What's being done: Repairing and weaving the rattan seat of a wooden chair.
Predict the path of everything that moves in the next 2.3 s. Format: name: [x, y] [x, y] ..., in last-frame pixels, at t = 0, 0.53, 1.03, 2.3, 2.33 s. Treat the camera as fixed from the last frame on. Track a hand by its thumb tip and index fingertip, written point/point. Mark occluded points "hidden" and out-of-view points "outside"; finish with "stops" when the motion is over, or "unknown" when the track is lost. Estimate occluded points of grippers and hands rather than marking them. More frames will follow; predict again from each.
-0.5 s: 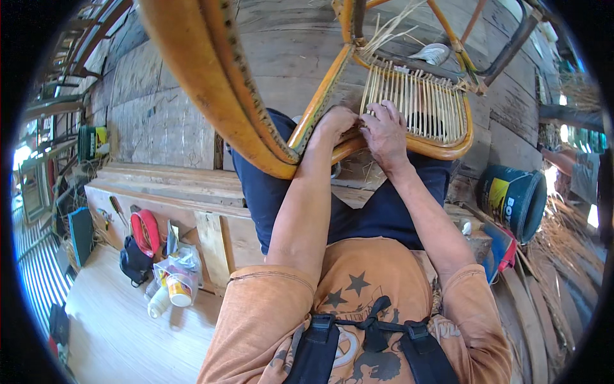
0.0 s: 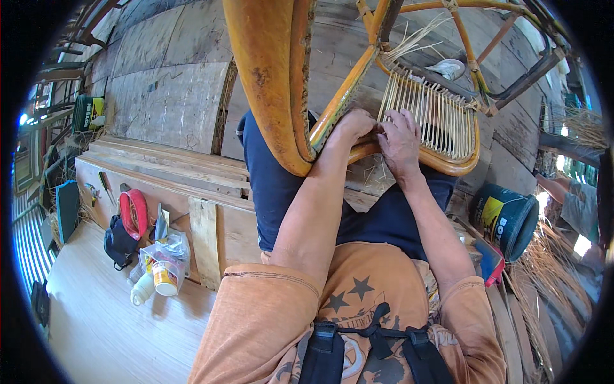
right hand: [382, 136]/[382, 127] [393, 112]/[397, 109] [462, 259]/[462, 260] [456, 269]/[456, 258] [455, 267]/[455, 254]

